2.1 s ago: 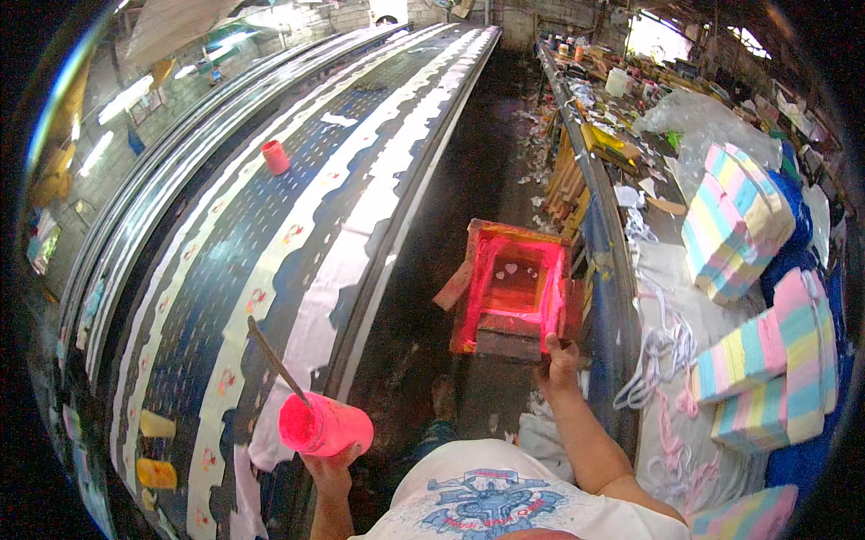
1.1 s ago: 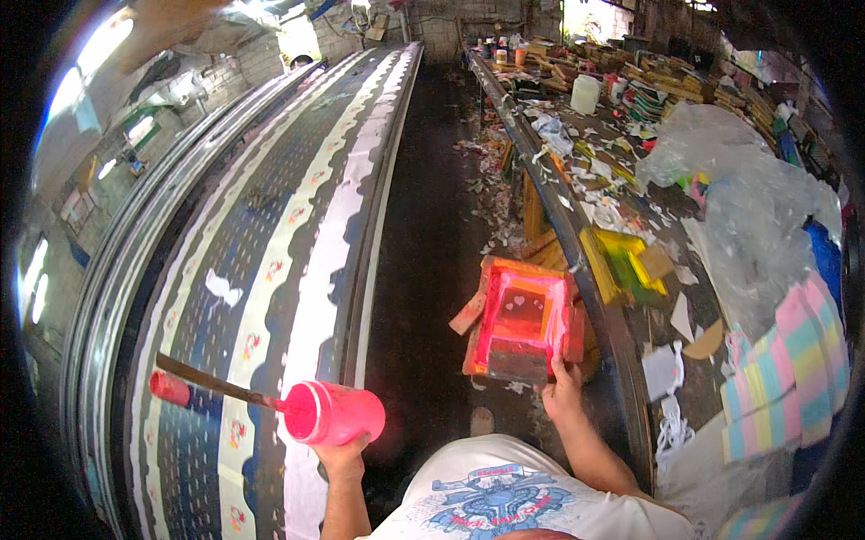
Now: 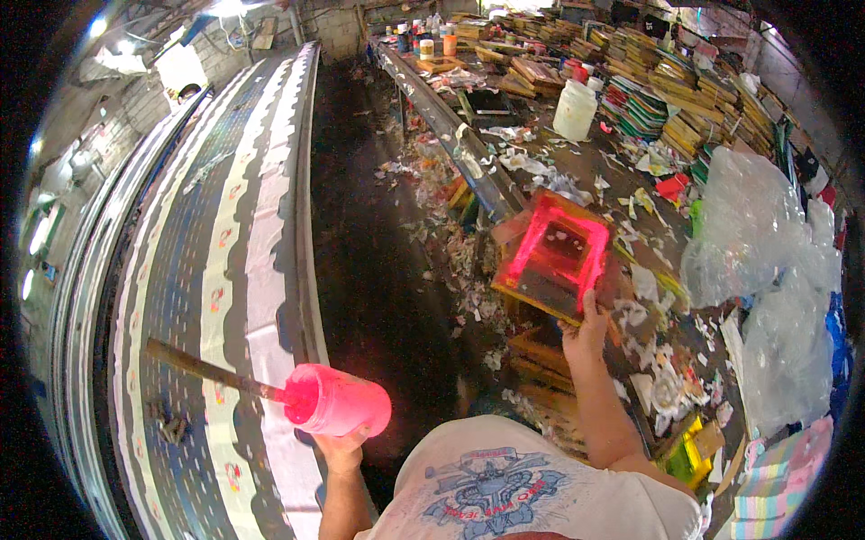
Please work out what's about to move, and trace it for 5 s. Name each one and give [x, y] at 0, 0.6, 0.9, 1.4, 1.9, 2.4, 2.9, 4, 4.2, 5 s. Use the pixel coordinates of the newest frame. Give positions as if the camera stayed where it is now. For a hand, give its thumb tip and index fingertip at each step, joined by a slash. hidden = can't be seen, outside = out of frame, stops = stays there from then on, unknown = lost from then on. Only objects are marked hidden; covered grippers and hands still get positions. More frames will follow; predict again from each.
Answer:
pink ink jar with stirring stick: [338, 402] [359, 193] [403, 137] [479, 112] [505, 120] stops
pink-inked wooden screen printing frame: [556, 255] [540, 152] [537, 149] stops
flat dark squeegee card: [545, 289] [531, 181] [533, 182] [520, 167] [525, 161] [547, 150] [554, 148] [530, 167] [534, 168] [534, 94]
left hand: [366, 425]/[312, 379] [361, 200]/[342, 190] [415, 150]/[405, 132] [482, 127]/[485, 111] [509, 135]/[509, 116] [496, 143]/[492, 120] [493, 166]/[507, 146] [495, 166]/[510, 142] [495, 167]/[510, 143] [510, 135]/[512, 114]
right hand: [588, 289]/[585, 289] [556, 172]/[562, 188] [554, 173]/[562, 186] [525, 181]/[535, 180] [523, 170]/[529, 160] [551, 160]/[553, 146] [552, 152]/[557, 145] [524, 165]/[530, 163] [529, 163]/[533, 165] [543, 90]/[551, 88]

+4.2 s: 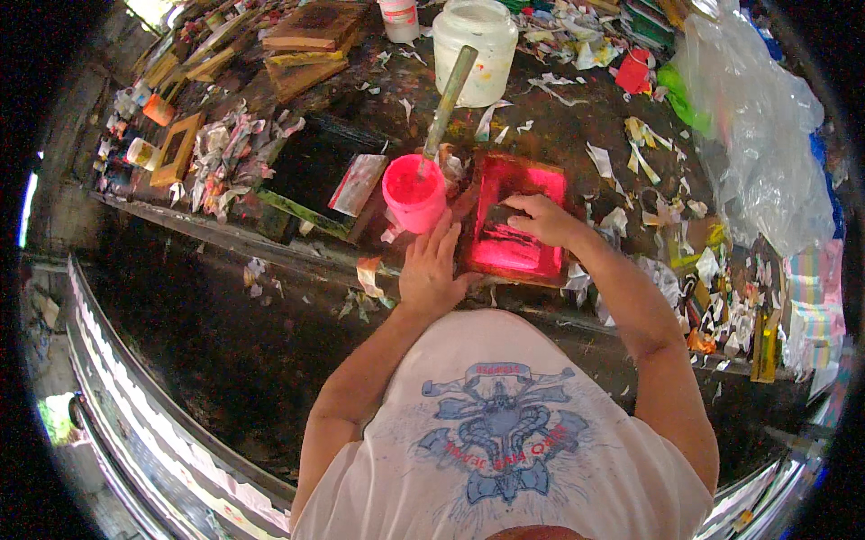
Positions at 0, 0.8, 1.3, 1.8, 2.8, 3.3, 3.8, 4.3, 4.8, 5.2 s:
pink ink jar with stirring stick: [415, 193] [420, 187] [435, 181] [434, 181] [431, 192] [425, 188] stops
flat dark squeegee card: [511, 219] [455, 119] [463, 157] [471, 167] [490, 171] [530, 184] [529, 176] [527, 234] [530, 229] [527, 190]
left hand: [471, 277]/[455, 223] [445, 213]/[395, 160] [462, 204]/[408, 157] [468, 203]/[406, 159] [458, 211]/[409, 171] [441, 224]/[384, 186] [481, 288]/[476, 228] [482, 286]/[470, 226] [483, 281]/[470, 222] [469, 269]/[448, 240]
right hand: [505, 224]/[498, 208] [487, 106]/[483, 78] [483, 170]/[481, 149] [496, 187]/[490, 168] [508, 208]/[483, 191] [546, 198]/[532, 175] [534, 179]/[525, 158] [524, 239]/[514, 216] [518, 227]/[515, 215] [510, 173]/[501, 169]

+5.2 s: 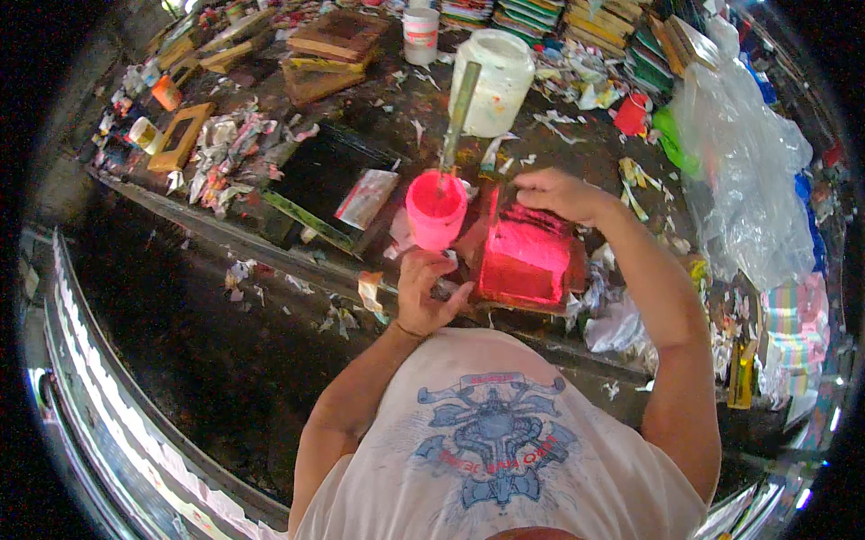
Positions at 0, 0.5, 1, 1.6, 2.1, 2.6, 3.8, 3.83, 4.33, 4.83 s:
pink ink jar with stirring stick: [435, 209] [443, 203] [447, 199] [452, 198] [449, 199] [451, 201] [455, 207] [455, 207] [449, 201] [451, 195]
flat dark squeegee card: [530, 220] [482, 180] [478, 210] [501, 180] [510, 177] [509, 195] [525, 177] [525, 177] [514, 203] [533, 161]
left hand: [468, 290]/[452, 261] [469, 232]/[415, 176] [472, 214]/[431, 175] [475, 218]/[437, 174] [476, 218]/[438, 174] [481, 215]/[439, 175] [473, 215]/[439, 174] [472, 215]/[439, 174] [471, 214]/[432, 170] [479, 220]/[431, 160]
right hand: [517, 202]/[507, 198] [492, 191]/[490, 167] [504, 223]/[496, 219] [515, 200]/[527, 177] [520, 201]/[527, 179] [530, 215]/[512, 196] [536, 199]/[549, 176] [534, 199]/[547, 175] [529, 214]/[530, 191] [541, 189]/[560, 169]

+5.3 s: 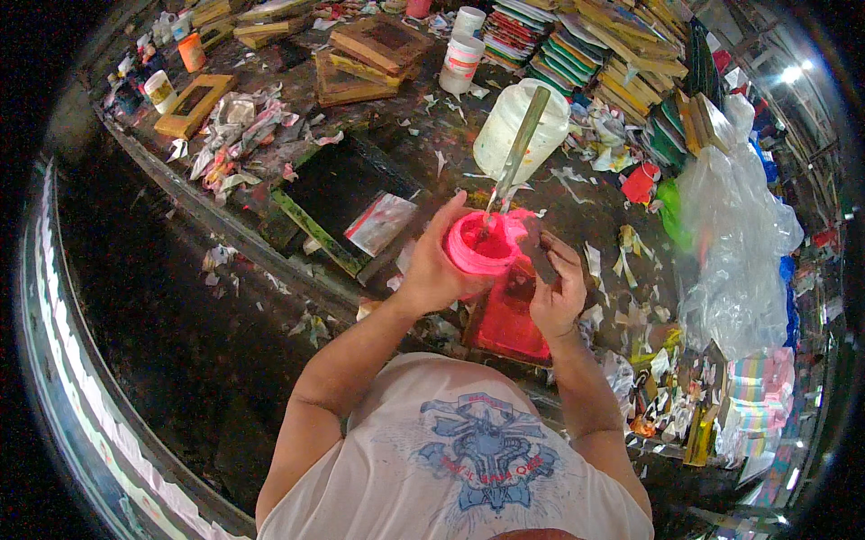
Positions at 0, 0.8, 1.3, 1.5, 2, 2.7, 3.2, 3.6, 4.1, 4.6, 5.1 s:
pink ink jar with stirring stick: [480, 248] [480, 195] [498, 181] [495, 183] [491, 186] [491, 186] [491, 186] [491, 186] [491, 186] hidden hidden
pink-inked wooden screen printing frame: [514, 310] [514, 310] [514, 310] [514, 310] [514, 310] [527, 296] [252, 337] [129, 388] [103, 369] [80, 319] [56, 235]
flat dark squeegee card: [528, 240] [518, 333] [509, 343] [513, 338] [515, 346] [513, 348] [310, 371] [173, 394] [138, 370] [107, 319] [74, 238]
left hand: [500, 281]/[463, 195] [491, 214]/[444, 159] [499, 200]/[464, 145] [492, 201]/[461, 147] [486, 267]/[475, 233] [481, 273]/[475, 216] [217, 377]/[178, 355] [126, 436]/[108, 435] [93, 404]/[85, 422] [64, 336]/[58, 354] [43, 249]/[38, 260]
right hand: [538, 264]/[548, 253] [529, 348]/[522, 321] [504, 363]/[501, 338] [505, 363]/[504, 338] [534, 361]/[538, 348] [584, 378]/[589, 364] [502, 340]/[497, 327] [255, 321]/[242, 312] [156, 230]/[151, 223] [101, 171]/[97, 169] [85, 154]/[82, 154]

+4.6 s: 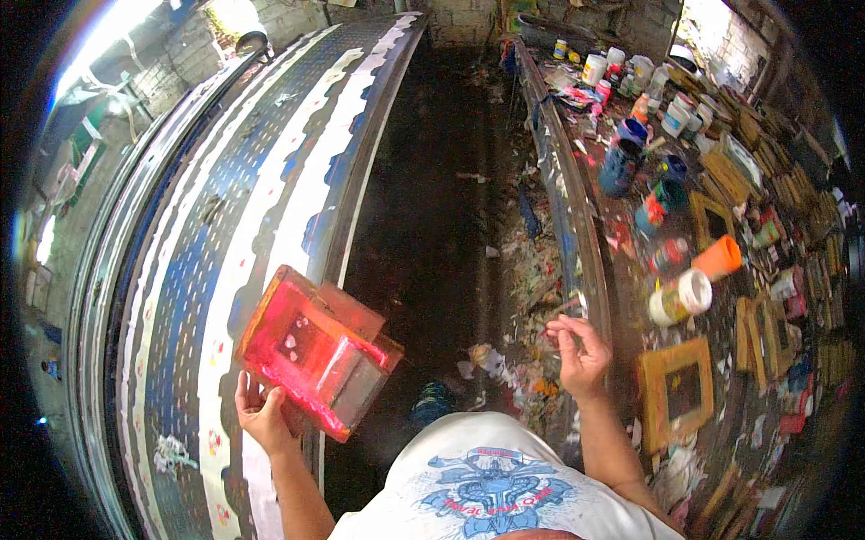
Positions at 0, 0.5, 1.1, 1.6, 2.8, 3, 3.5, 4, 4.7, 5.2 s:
pink-inked wooden screen printing frame: [319, 352] [373, 147] [411, 62] [418, 33] [490, 13] [496, 14] [527, 20] [575, 25] [608, 34] [608, 34]
flat dark squeegee card: [358, 390] [394, 201] [419, 97] [424, 59] [488, 27] [493, 28] [523, 33] [570, 35] [608, 45] [612, 48]
left hand: [277, 386]/[243, 367] [335, 156]/[313, 147] [391, 59]/[374, 53] [403, 31]/[390, 28] [476, 11]/[472, 7] [482, 12]/[479, 8] [514, 16]/[510, 13] [561, 24]/[561, 21] [598, 33]/[594, 30] [600, 31]/[592, 27]
right hand: [561, 330]/[559, 316] [516, 150]/[512, 143] [508, 60]/[507, 53] [507, 11]/[503, 6] [556, 20]/[557, 20] [556, 22]/[559, 23] [593, 35]/[591, 39] [613, 45]/[614, 46] [638, 52]/[639, 50] [654, 64]/[653, 65]

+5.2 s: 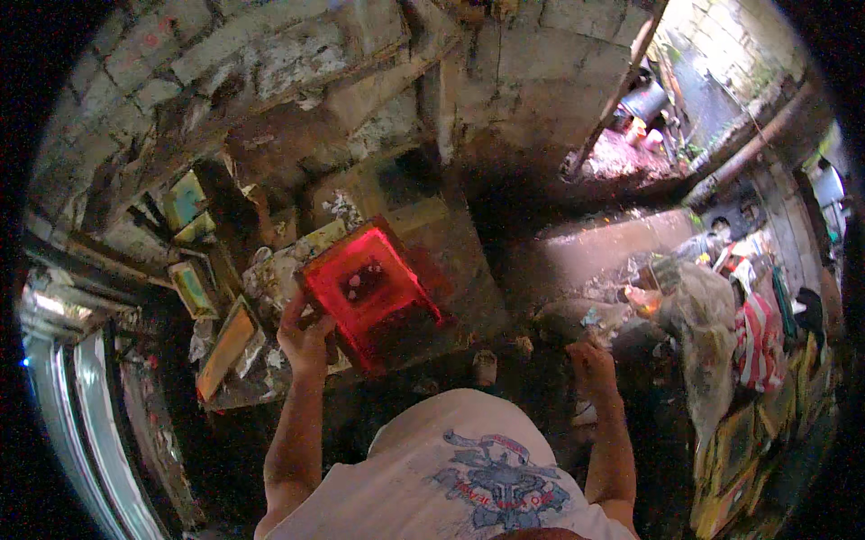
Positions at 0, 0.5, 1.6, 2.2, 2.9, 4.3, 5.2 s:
pink-inked wooden screen printing frame: [373, 296] [326, 361] [301, 380] [303, 376] [307, 355] [561, 224] [624, 141]
flat dark squeegee card: [401, 337] [367, 384] [341, 387] [341, 383] [347, 366] [578, 260] [633, 166]
left hand: [330, 319]/[304, 290] [306, 396]/[270, 385] [285, 417]/[253, 410] [286, 410]/[255, 405] [290, 390]/[260, 384] [536, 230]/[507, 204] [603, 131]/[590, 113]
right hand: [567, 353]/[567, 348] [467, 255]/[474, 242] [421, 197]/[438, 167] [419, 199]/[440, 167] [467, 248]/[467, 215] [638, 318]/[629, 300] [672, 218]/[666, 208]

